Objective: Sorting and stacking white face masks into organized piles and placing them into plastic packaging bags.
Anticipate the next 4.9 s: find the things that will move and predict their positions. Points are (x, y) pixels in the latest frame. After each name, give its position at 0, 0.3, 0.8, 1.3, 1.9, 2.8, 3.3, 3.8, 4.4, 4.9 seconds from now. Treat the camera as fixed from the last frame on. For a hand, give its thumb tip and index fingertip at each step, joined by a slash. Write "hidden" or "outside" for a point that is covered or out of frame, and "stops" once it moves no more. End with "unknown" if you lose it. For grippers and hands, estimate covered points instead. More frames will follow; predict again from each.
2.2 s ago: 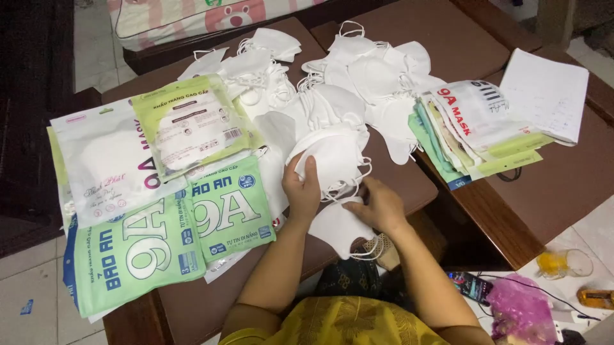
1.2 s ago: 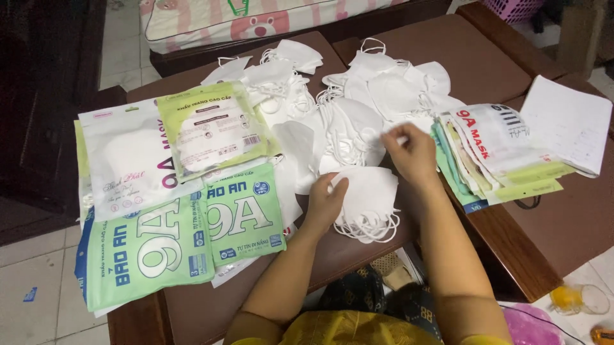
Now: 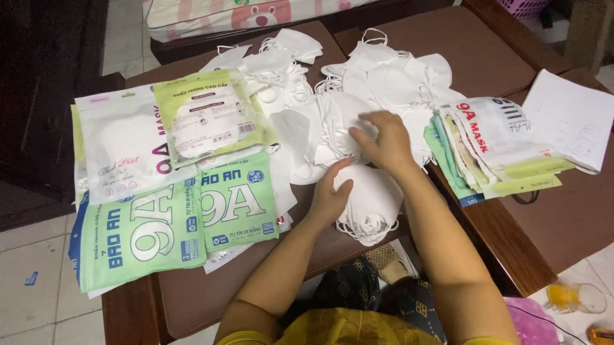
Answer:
stack of white face masks: (369, 201) (367, 203) (365, 197) (366, 199) (365, 202) (362, 196) (354, 191) (349, 188) (349, 189) (359, 191)
white face mask: hidden hidden hidden (345, 128) (366, 164) (359, 170) hidden hidden hidden hidden
white face mask: hidden hidden hidden hidden hidden (346, 122) (364, 145) (347, 161) (344, 164) hidden
left hand: (350, 178)/(350, 159) (349, 184)/(358, 176) (347, 163)/(353, 170) (352, 174)/(354, 179) (330, 157)/(343, 171) (347, 167)/(343, 168) (316, 162)/(321, 159) (315, 150)/(333, 150) (312, 148)/(331, 148) (332, 167)/(318, 144)
right hand: (354, 132)/(360, 118) (355, 121)/(355, 118) (373, 211)/(364, 198) (352, 132)/(356, 119) (395, 161)/(393, 155) (365, 114)/(362, 109) (395, 147)/(390, 142) (362, 174)/(359, 169) (365, 179)/(361, 172) (351, 140)/(352, 121)

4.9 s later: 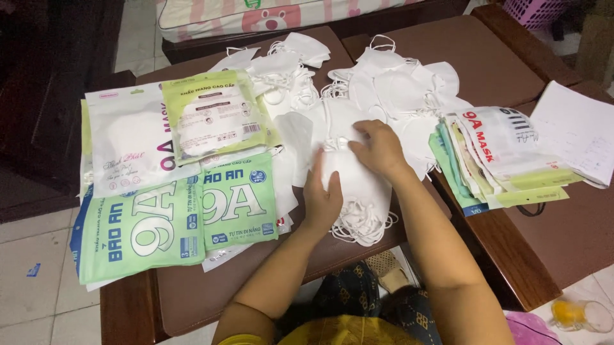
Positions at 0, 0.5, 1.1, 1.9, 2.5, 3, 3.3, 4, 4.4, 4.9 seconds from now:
white face mask: hidden hidden (345, 120) (353, 116) (367, 128) (353, 180) hidden hidden hidden hidden
left hand: (335, 172)/(322, 148) (336, 174)/(340, 165) (333, 163)/(343, 165) (336, 166)/(346, 168) (319, 154)/(344, 165) (340, 176)/(328, 159) (341, 182)/(350, 174) (342, 175)/(343, 174) stops
right hand: (355, 145)/(357, 127) (386, 123)/(382, 118) (356, 133)/(372, 114) (365, 116)/(380, 106) (397, 120)/(400, 114) (359, 138)/(375, 124) (374, 126)/(380, 123) (362, 122)/(367, 119) (340, 115)/(347, 103) (351, 100)/(353, 89)

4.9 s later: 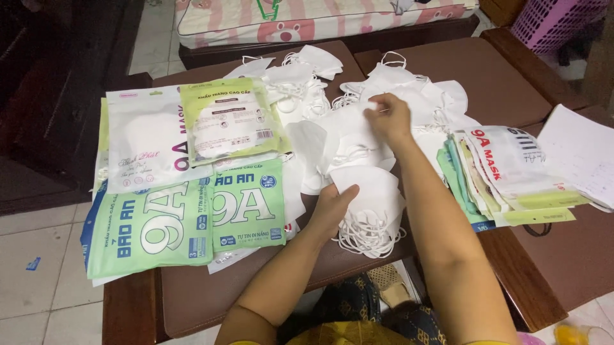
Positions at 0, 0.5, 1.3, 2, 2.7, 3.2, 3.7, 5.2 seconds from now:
stack of white face masks: (369, 206) (371, 211) (369, 202) (370, 203) (362, 222) (369, 212) (350, 179) (380, 208)
white face mask: (353, 134) (386, 162) (369, 182) hidden hidden hidden hidden hidden
white face mask: hidden hidden hidden hidden (366, 143) (381, 129) (351, 167) hidden
left hand: (357, 187)/(357, 186) (345, 176)/(353, 180) (336, 171)/(350, 174) (357, 187)/(355, 179) (358, 194)/(353, 166) (355, 183)/(362, 178) (325, 167)/(327, 165) (360, 183)/(363, 183)
right hand: (368, 112)/(371, 101) (413, 142)/(416, 130) (403, 166)/(400, 163) (402, 172)/(401, 168) (315, 143)/(329, 126) (411, 128)/(411, 129) (398, 205)/(407, 196) (420, 198)/(421, 195)

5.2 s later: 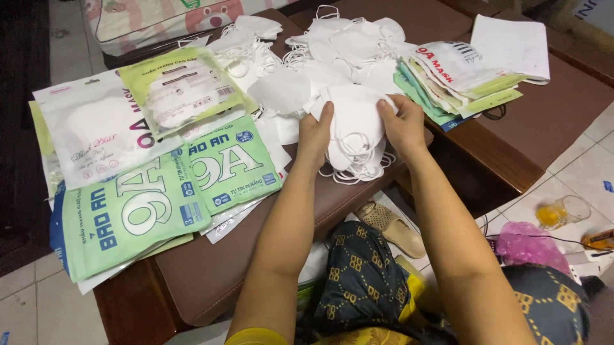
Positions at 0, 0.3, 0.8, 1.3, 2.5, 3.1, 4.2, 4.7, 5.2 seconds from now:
stack of white face masks: (351, 125) (342, 122) (333, 113) (330, 103) (339, 111) (339, 113) (328, 102) stops
white face mask: (357, 115) (388, 91) (336, 100) hidden hidden hidden hidden hidden hidden
white face mask: hidden hidden hidden hidden hidden hidden (387, 71) (341, 91) hidden
white face mask: hidden hidden hidden hidden hidden hidden (365, 150) (365, 150) (389, 112)
left hand: (327, 105)/(329, 111) (324, 102)/(326, 107) (312, 100)/(304, 105) (307, 93)/(299, 96) (319, 95)/(309, 99) (318, 96)/(308, 102) (310, 96)/(297, 101) (318, 98)/(301, 101) (316, 97)/(299, 99)
right hand: (381, 100)/(381, 99) (426, 89)/(417, 86) (378, 97)/(380, 93) (359, 142)/(356, 113) (376, 74)/(380, 66) (377, 70)/(383, 59) (408, 58)/(409, 60) (377, 92)/(374, 90) (386, 85)/(385, 80)

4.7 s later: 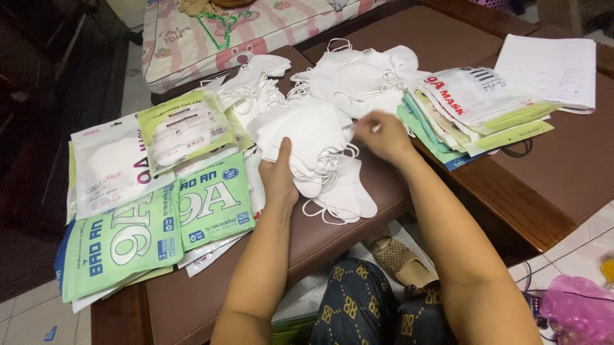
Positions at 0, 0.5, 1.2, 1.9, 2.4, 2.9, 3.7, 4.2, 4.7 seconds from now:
stack of white face masks: (309, 142) (304, 143) (309, 144) (318, 149) (325, 154) (328, 158) (349, 169) (339, 141) (336, 137)
white face mask: (345, 190) (371, 149) (322, 137) hidden hidden hidden hidden hidden hidden
white face mask: hidden (338, 194) (338, 194) (380, 112) (333, 148) hidden hidden hidden hidden
left hand: (288, 139)/(279, 140) (284, 138)/(275, 139) (279, 137)/(271, 138) (308, 143)/(279, 133) (286, 139)/(294, 145) (315, 148)/(294, 139) (333, 167)/(331, 148) (334, 169)/(325, 155) (333, 165)/(319, 150)
right hand: (359, 128)/(358, 125) (373, 119)/(375, 114) (360, 124)/(359, 117) (412, 88)/(415, 86) (346, 115)/(350, 109) (325, 136)/(338, 117) (345, 137)/(342, 127) (348, 175)/(344, 112) (352, 158)/(348, 134)

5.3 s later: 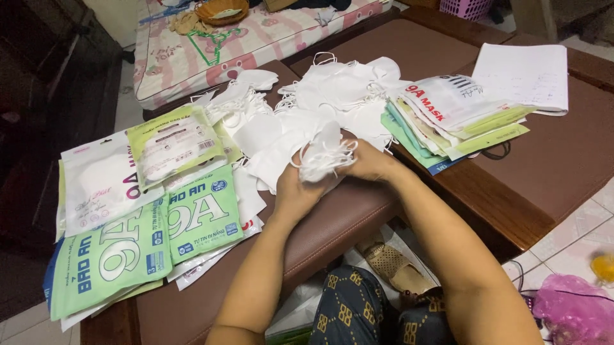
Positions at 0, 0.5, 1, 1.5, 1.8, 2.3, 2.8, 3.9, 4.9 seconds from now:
stack of white face masks: (323, 156) (295, 153) (290, 153) stops
left hand: (335, 175)/(312, 145) (293, 157)/(285, 153) (288, 156)/(285, 147) (287, 156)/(287, 147) (287, 156)/(288, 146) (287, 155)/(291, 146) stops
right hand: (337, 175)/(331, 155) (331, 154)/(325, 144) (334, 146)/(325, 144) (333, 143)/(325, 137) (331, 146)/(330, 126) (329, 145)/(327, 132) (328, 146)/(323, 151) (326, 139)/(322, 136) (321, 143)/(324, 116)

